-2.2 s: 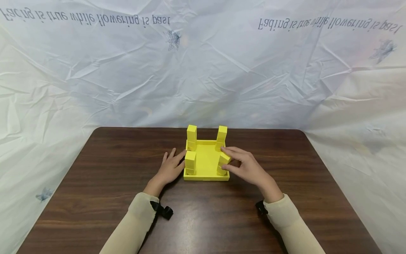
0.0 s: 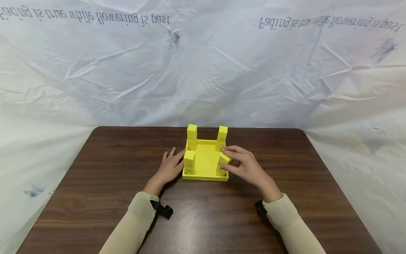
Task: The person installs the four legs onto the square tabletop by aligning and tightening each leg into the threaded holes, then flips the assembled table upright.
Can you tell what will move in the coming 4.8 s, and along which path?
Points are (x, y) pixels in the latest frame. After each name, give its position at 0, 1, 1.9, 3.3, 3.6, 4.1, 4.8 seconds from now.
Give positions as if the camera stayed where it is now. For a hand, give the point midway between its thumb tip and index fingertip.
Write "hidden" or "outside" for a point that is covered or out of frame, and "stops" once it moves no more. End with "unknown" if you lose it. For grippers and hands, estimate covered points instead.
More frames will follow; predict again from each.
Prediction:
right hand: (222, 160) (227, 166) (221, 159) (227, 170) stops

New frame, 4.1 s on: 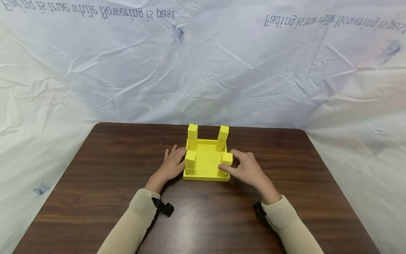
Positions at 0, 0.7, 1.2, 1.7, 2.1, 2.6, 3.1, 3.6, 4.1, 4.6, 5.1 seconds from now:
yellow square tabletop with three attached legs: (207, 160) (207, 160) (208, 161) (208, 161) (208, 161) (210, 162) (211, 165) stops
yellow table leg: (225, 164) (225, 163) (226, 164) (226, 164) (227, 164) (229, 162) (231, 157) (232, 154) (231, 149) (231, 143) (231, 141)
left hand: (193, 156) (189, 157) (192, 168) (194, 171) (194, 172) (195, 172) (196, 170) (197, 168) (196, 159) (194, 151) (192, 146)
right hand: (225, 168) (228, 168) (226, 172) (224, 173) (225, 175) (226, 172) (229, 171) (231, 169) (231, 162) (231, 156) (234, 151)

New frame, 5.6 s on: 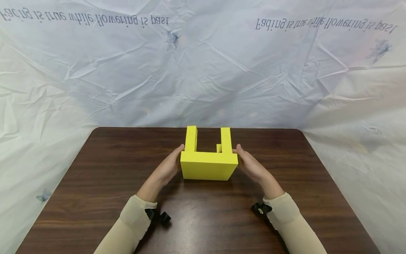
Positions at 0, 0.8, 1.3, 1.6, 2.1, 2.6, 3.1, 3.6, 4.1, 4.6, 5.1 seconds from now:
left hand: (186, 146) (189, 149) (186, 146) (184, 146) (185, 157) (189, 165) (195, 176) (194, 176) (192, 169) stops
right hand: (233, 149) (233, 151) (234, 150) (235, 148) (236, 156) (227, 163) (233, 175) (233, 175) (232, 170) (235, 166) (237, 166)

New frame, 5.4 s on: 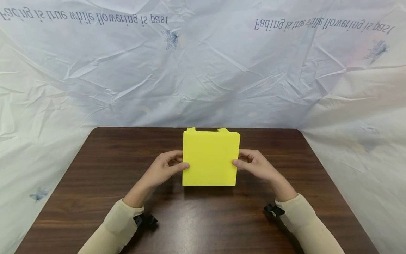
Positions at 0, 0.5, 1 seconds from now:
yellow square tabletop with three attached legs: (211, 159) (210, 155) (208, 150)
left hand: (189, 161) (188, 156) (187, 151)
right hand: (233, 159) (232, 153) (229, 150)

